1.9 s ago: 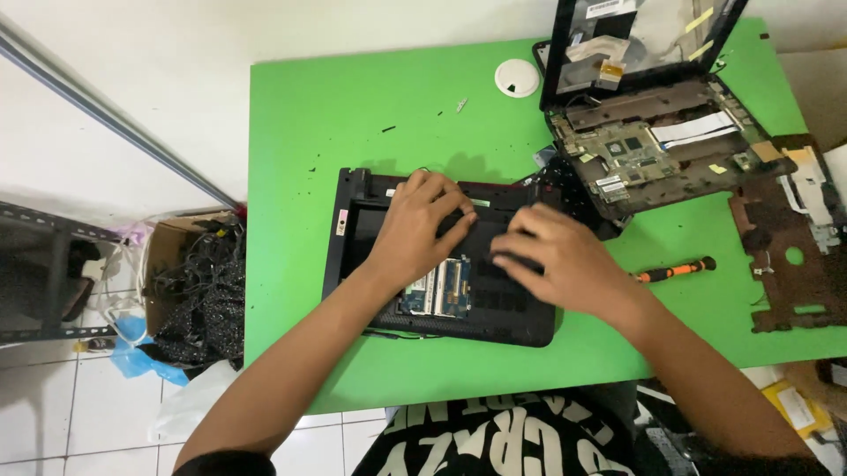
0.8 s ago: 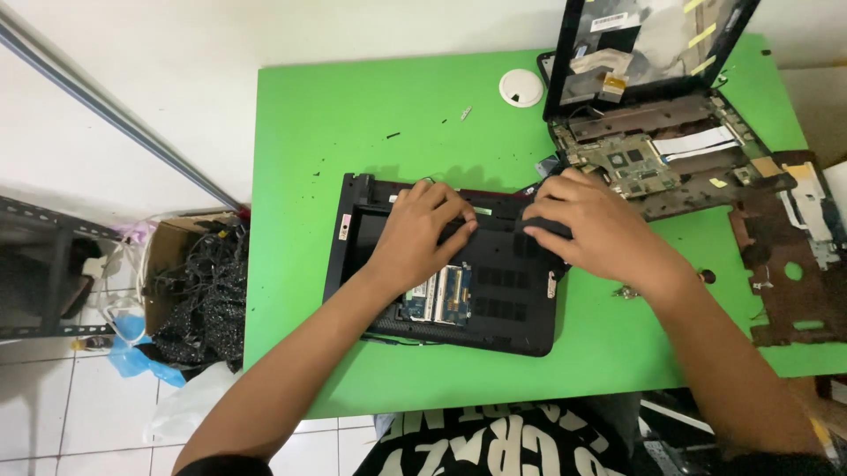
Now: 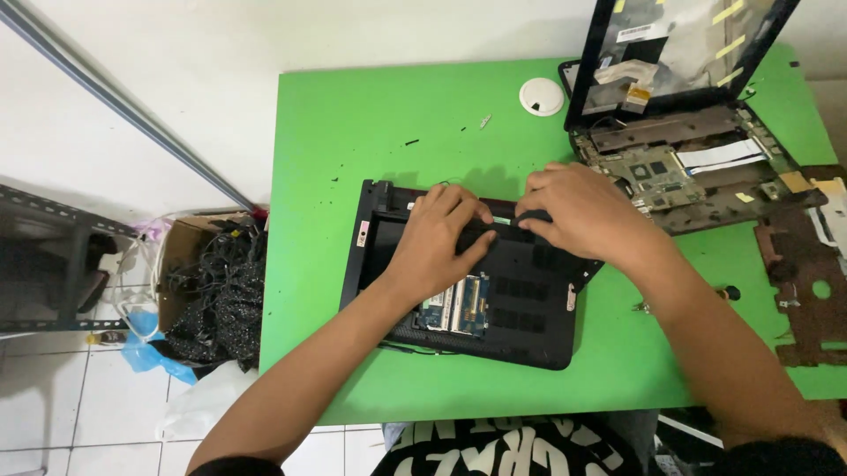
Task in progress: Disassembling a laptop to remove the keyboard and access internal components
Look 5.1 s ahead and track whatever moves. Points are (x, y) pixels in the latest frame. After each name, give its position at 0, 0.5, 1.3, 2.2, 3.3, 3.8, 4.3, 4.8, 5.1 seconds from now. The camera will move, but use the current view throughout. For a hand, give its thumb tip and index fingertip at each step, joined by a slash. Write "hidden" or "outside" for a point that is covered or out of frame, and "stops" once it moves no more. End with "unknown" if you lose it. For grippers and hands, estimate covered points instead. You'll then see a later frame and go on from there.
small black hand tool: (535, 217) (529, 218) (510, 194) (503, 220) (528, 200) (530, 241) stops
left hand: (491, 235)/(485, 225) (464, 217)/(469, 212) (464, 217)/(467, 201) (431, 213)/(459, 191) (457, 231)/(465, 230) (473, 239)/(464, 240) (476, 238)/(470, 232) stops
right hand: (526, 221)/(531, 216) (518, 222)/(518, 213) (504, 193)/(506, 190) (491, 223)/(486, 220) (513, 205)/(509, 194) (513, 233)/(507, 225) stops

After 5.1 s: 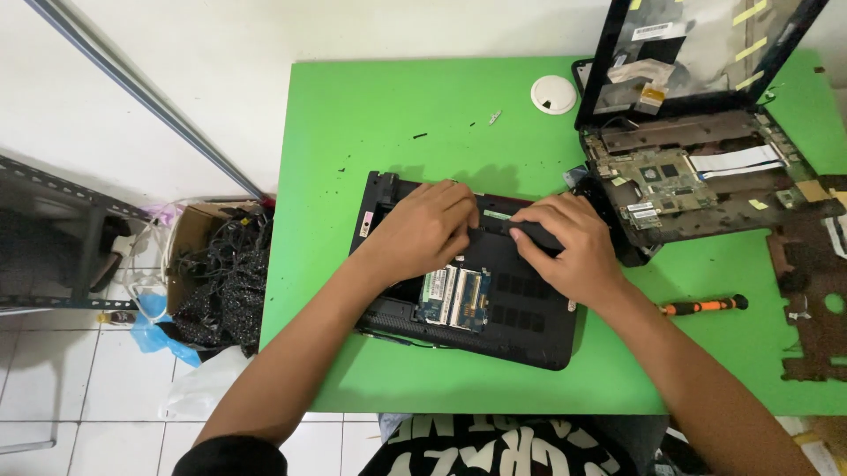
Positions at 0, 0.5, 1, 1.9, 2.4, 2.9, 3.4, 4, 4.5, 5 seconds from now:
small black hand tool: (536, 237) (526, 245) (521, 286) (543, 288) (529, 337) (542, 325) (516, 330) (489, 321) (513, 339) (544, 318)
left hand: (470, 227)/(465, 223) (470, 227)/(471, 227) (479, 272)/(471, 224) (480, 266)/(480, 218) (481, 258)/(479, 207) stops
right hand: (516, 224)/(513, 220) (510, 235)/(507, 228) (499, 283)/(507, 278) (523, 287)/(534, 278) (518, 347)/(514, 334) (527, 330)/(532, 323) (500, 331)/(499, 325) (479, 334)/(483, 332) (497, 347)/(499, 338) (529, 333)/(525, 321)

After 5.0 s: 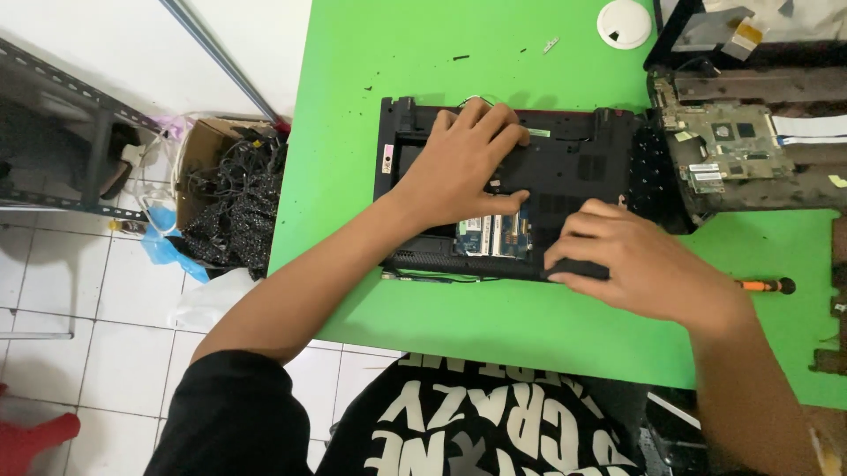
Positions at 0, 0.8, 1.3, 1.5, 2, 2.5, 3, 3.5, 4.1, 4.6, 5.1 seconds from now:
small black hand tool: (578, 270) (582, 254) (577, 235) (578, 235) (564, 262) (552, 236) (574, 216) (582, 206) (587, 202) stops
left hand: (520, 194)/(520, 140) (477, 118)/(477, 111) (517, 171)/(523, 153) (514, 177)/(527, 156) (517, 170)/(527, 151) (519, 174)/(524, 161) (520, 211)/(524, 160) (518, 197)/(535, 147) (512, 164)/(524, 146) (501, 152)/(517, 149) (500, 154)/(511, 149)
right hand: (559, 282)/(556, 271) (558, 267)/(554, 259) (555, 245)/(549, 228) (556, 240)/(555, 227) (541, 269)/(541, 257) (536, 229)/(538, 223) (553, 208)/(553, 198) (566, 200)/(561, 189) stops

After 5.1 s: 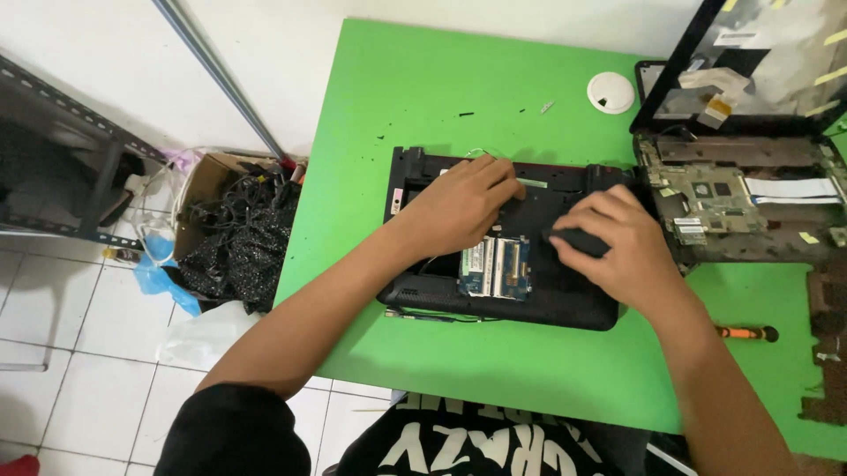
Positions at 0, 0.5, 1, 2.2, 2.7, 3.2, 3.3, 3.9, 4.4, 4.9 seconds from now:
small black hand tool: (578, 241) (579, 262) (583, 235) (543, 162) (545, 166) (538, 182) (539, 184) (541, 184) (538, 181) (537, 177)
left hand: (500, 198)/(511, 194) (502, 198)/(514, 193) (524, 239)/(516, 197) (551, 250)/(560, 223) (540, 264)/(570, 229) (564, 342)/(594, 320) (564, 332)/(594, 320) (566, 320)/(606, 308) (572, 310)/(611, 269) (573, 300)/(578, 243)
right hand: (557, 238)/(557, 228) (557, 269)/(561, 256) (563, 236)/(560, 224) (540, 168)/(540, 163) (536, 171)/(534, 160) (529, 183)/(527, 175) (530, 183)/(529, 173) (533, 185)/(531, 173) (531, 184)/(527, 174) (532, 183)/(524, 170)

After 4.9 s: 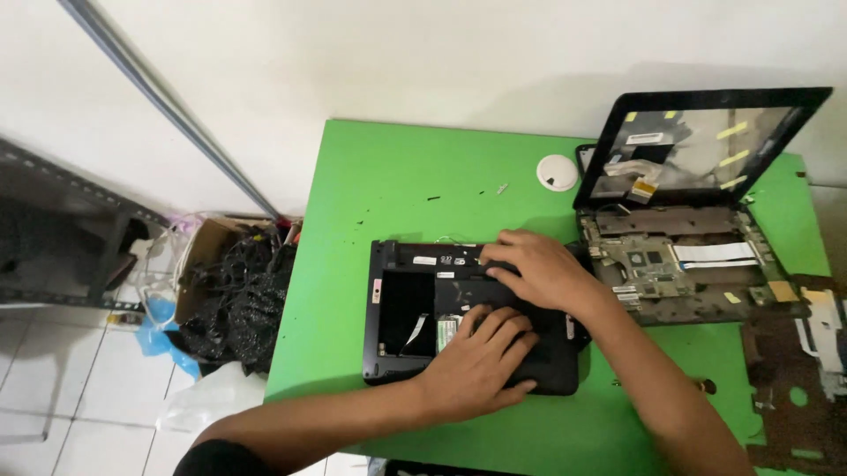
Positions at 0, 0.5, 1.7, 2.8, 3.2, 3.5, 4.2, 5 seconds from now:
small black hand tool: (500, 268) (510, 270) (477, 295) (471, 315) (479, 310) (471, 348) (473, 352) (500, 332)
left hand: (530, 383)/(532, 333) (446, 238)/(444, 234) (455, 270)/(447, 246) (456, 268)/(447, 246) (457, 271)/(448, 248) (458, 271)/(450, 249) (475, 292)/(466, 269) (477, 294)/(471, 268)
right hand: (496, 274)/(489, 262) (505, 279)/(495, 269) (468, 289)/(460, 280) (453, 309)/(452, 301) (462, 298)/(458, 292) (455, 342)/(454, 340) (458, 349)/(462, 345) (486, 332)/(492, 325)

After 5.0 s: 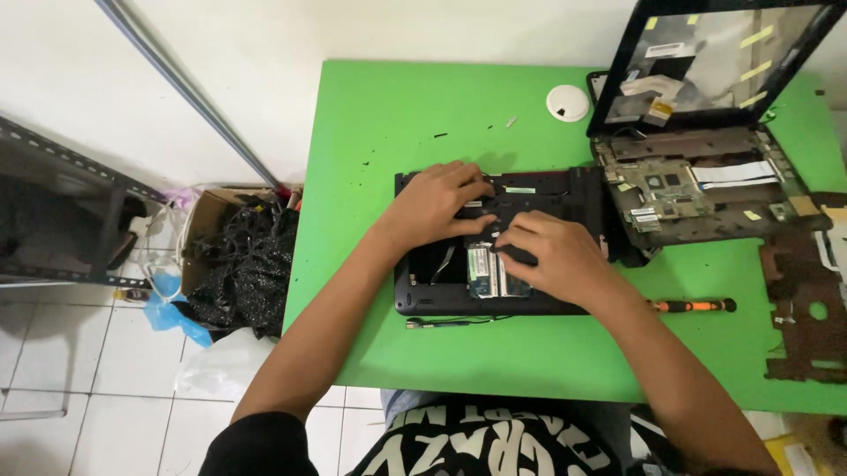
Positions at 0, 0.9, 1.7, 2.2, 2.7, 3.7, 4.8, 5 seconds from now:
small black hand tool: (516, 255) (493, 300) (453, 305) (403, 315) (386, 288) (383, 230) (395, 198) (388, 225)
left hand: (491, 220)/(484, 195) (492, 222)/(483, 198) (493, 220)/(480, 197) (492, 223)/(480, 197) (417, 145)/(411, 154) (419, 155)/(408, 168) (378, 122)/(399, 136) (404, 132)/(410, 159)
right hand: (502, 257)/(508, 250) (477, 306)/(482, 299) (436, 304)/(444, 296) (396, 317)/(409, 308) (379, 289)/(391, 284) (380, 232)/(387, 230) (392, 210)/(401, 209) (388, 227)/(392, 223)

